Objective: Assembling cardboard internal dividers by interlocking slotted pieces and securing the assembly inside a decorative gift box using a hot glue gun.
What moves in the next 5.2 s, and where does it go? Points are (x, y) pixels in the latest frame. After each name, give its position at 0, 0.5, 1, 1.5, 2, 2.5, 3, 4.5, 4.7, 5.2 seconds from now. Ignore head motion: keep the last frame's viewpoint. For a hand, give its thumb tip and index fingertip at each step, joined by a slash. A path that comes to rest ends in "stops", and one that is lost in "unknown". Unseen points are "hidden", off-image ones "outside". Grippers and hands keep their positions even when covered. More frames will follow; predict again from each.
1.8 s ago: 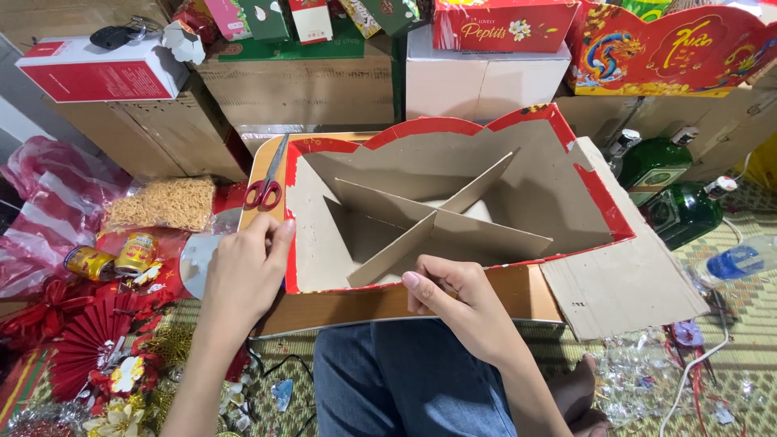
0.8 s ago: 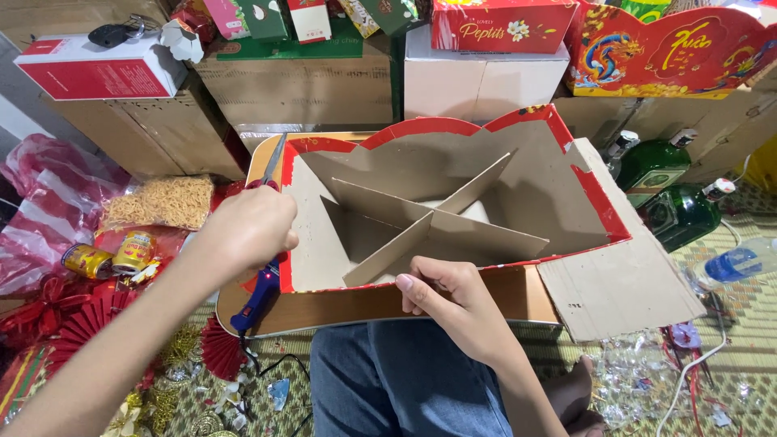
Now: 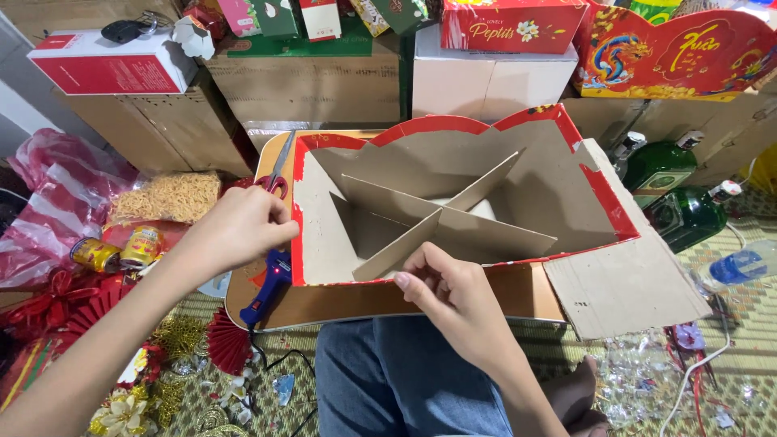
left hand: (288, 231)/(272, 247) (300, 221)/(293, 219) (280, 221)/(284, 249) (286, 228)/(277, 249) (287, 256)/(295, 246) (291, 243)/(291, 229) (295, 239)/(293, 230) (276, 212)/(277, 240) (278, 207)/(280, 229) (291, 217)/(285, 210)
right hand: (400, 280)/(404, 286) (362, 290)/(357, 280) (360, 288)/(354, 279) (360, 288)/(354, 280) (360, 287)/(353, 278) (360, 287)/(355, 279) (365, 289)/(353, 279) (359, 286)/(351, 279) stops

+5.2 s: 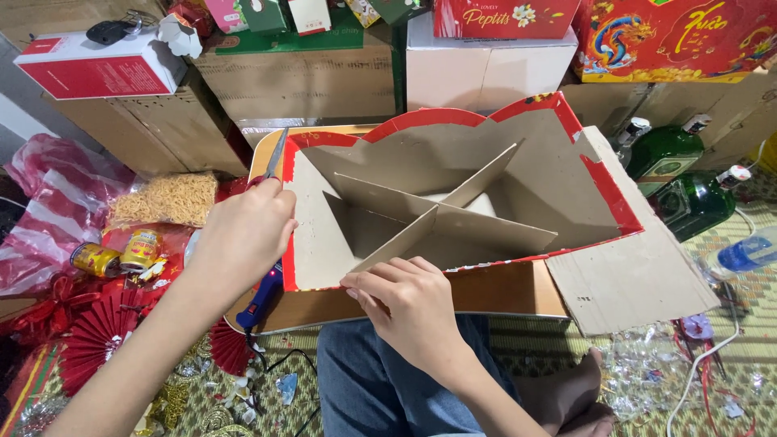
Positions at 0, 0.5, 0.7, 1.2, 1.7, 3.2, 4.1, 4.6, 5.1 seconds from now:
left hand: (283, 220)/(276, 213) (280, 193)/(267, 207) (265, 157)/(256, 162) (276, 142)/(273, 144) (290, 145)/(290, 146) (293, 142)/(288, 138) (305, 140)/(306, 149) (268, 90)/(279, 115) (294, 125)/(309, 135)
right hand: (353, 290)/(346, 282) (354, 290)/(348, 283) (355, 290)/(348, 283) (354, 288)/(349, 285) (356, 287)/(349, 285) (356, 291)/(350, 286) (360, 296)/(349, 285) (359, 304)/(350, 285) (342, 183)/(348, 172)

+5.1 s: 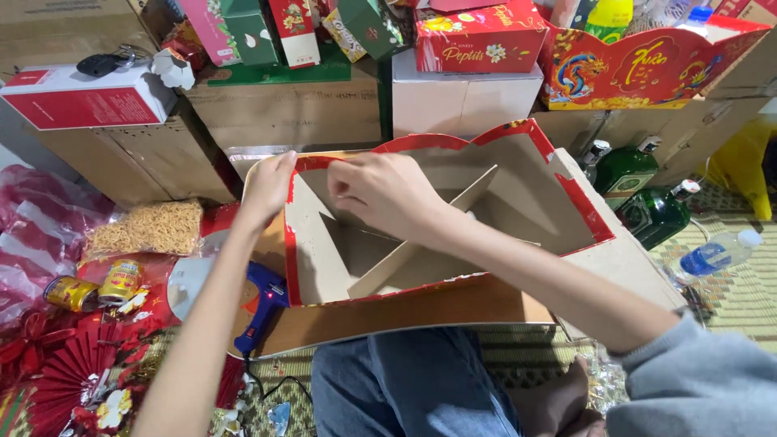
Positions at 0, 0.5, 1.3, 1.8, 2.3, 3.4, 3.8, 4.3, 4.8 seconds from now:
left hand: (289, 153)/(302, 162) (284, 150)/(301, 165) (285, 151)/(297, 168) (279, 153)/(289, 185) (285, 147)/(299, 167) (273, 151)/(300, 159) (290, 151)/(308, 159) stops
right hand: (340, 204)/(346, 193) (299, 174)/(298, 166) (321, 122)/(328, 122) (409, 65)/(420, 57) (406, 119)/(409, 101) (306, 164)/(307, 158) (324, 145)/(321, 139) (322, 125)/(334, 151) (301, 154)/(307, 168)

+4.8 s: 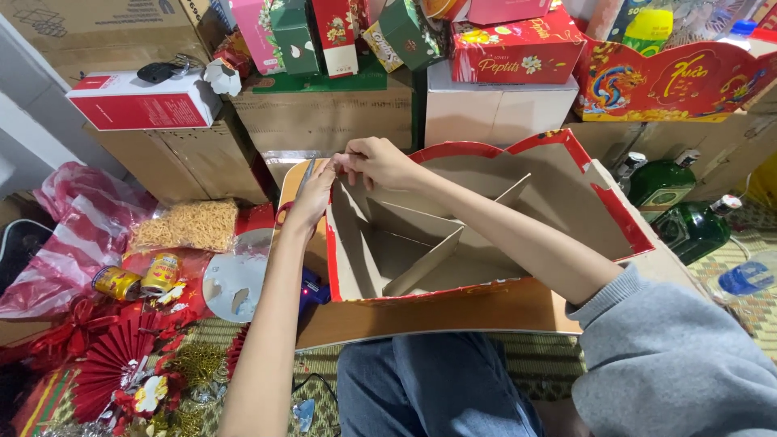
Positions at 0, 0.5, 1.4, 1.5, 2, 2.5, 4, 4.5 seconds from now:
left hand: (333, 155)/(341, 161) (333, 153)/(341, 165) (333, 151)/(343, 162) (333, 152)/(344, 164) (336, 149)/(338, 163) (326, 155)/(342, 173) stops
right hand: (344, 158)/(348, 171) (402, 103)/(416, 132) (343, 184)/(345, 160) (341, 180)/(340, 158) (368, 119)/(371, 126) (429, 118)/(417, 94) (350, 249)/(361, 247) (359, 241)/(353, 244)

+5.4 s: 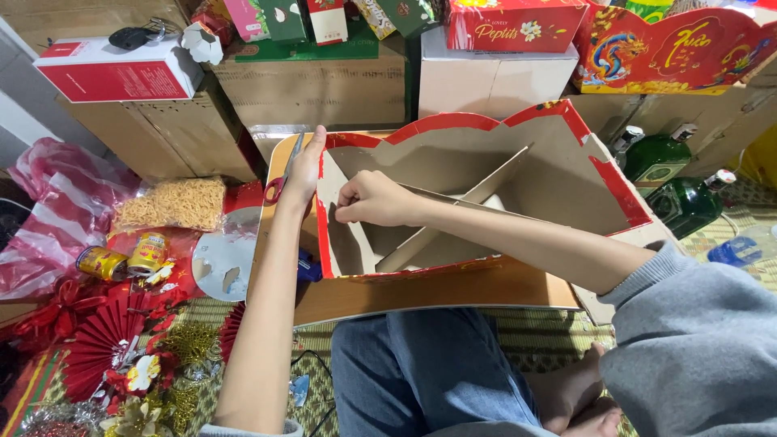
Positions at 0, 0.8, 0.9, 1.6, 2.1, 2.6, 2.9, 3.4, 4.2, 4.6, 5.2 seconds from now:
red decorative gift box with cardboard dividers: (469, 197) (467, 198) (468, 198) (470, 197) (468, 195) (475, 199) (477, 203) (475, 207) (479, 200) (505, 204) (491, 205)
left hand: (326, 124)/(336, 153) (323, 125)/(331, 156) (323, 125)/(330, 156) (323, 124)/(331, 154) (320, 124)/(328, 150) (320, 127)/(331, 148) (318, 132)/(320, 133) (310, 128)/(320, 143) (320, 126)/(327, 133) (334, 113)/(340, 106) (311, 111)/(305, 102)
right hand: (340, 220)/(341, 224) (343, 230)/(344, 230) (341, 231)/(342, 232) (344, 244)/(344, 243) (347, 158)/(351, 172) (605, 79)/(603, 90) (732, 131)/(721, 153) (776, 270)/outside (746, 297)/(734, 291) (718, 280)/(714, 275) (732, 304)/(726, 305)

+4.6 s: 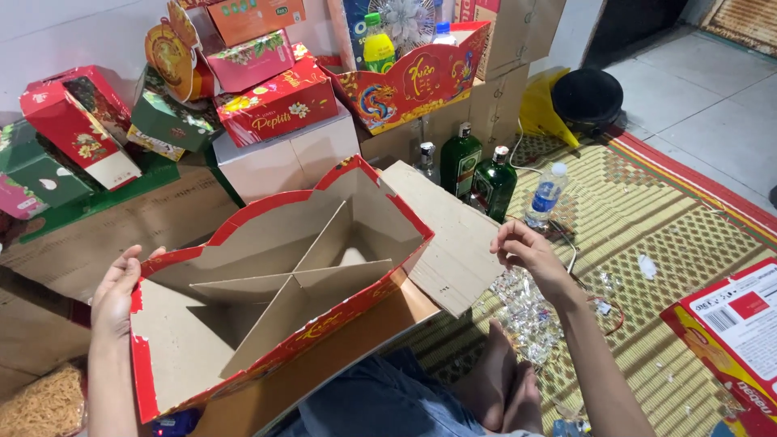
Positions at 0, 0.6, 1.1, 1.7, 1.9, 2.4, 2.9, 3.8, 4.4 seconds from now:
red decorative gift box with cardboard dividers: (289, 279) (268, 291) stops
left hand: (131, 261)/(138, 250) (93, 274)/(86, 267) outside/(35, 314) (253, 330)/(265, 315) (253, 332)/(267, 317) (271, 329)/(280, 321) (292, 319)/(298, 321) (296, 322)/(294, 314) (315, 316)/(303, 290)
right hand: (504, 245)/(499, 243) (524, 258)/(519, 261) (538, 278)/(530, 294) (520, 297)/(522, 305) (483, 303)/(488, 314) (418, 320)/(412, 306) (302, 320)/(302, 310) (353, 311)/(334, 277) (479, 281)/(461, 270)

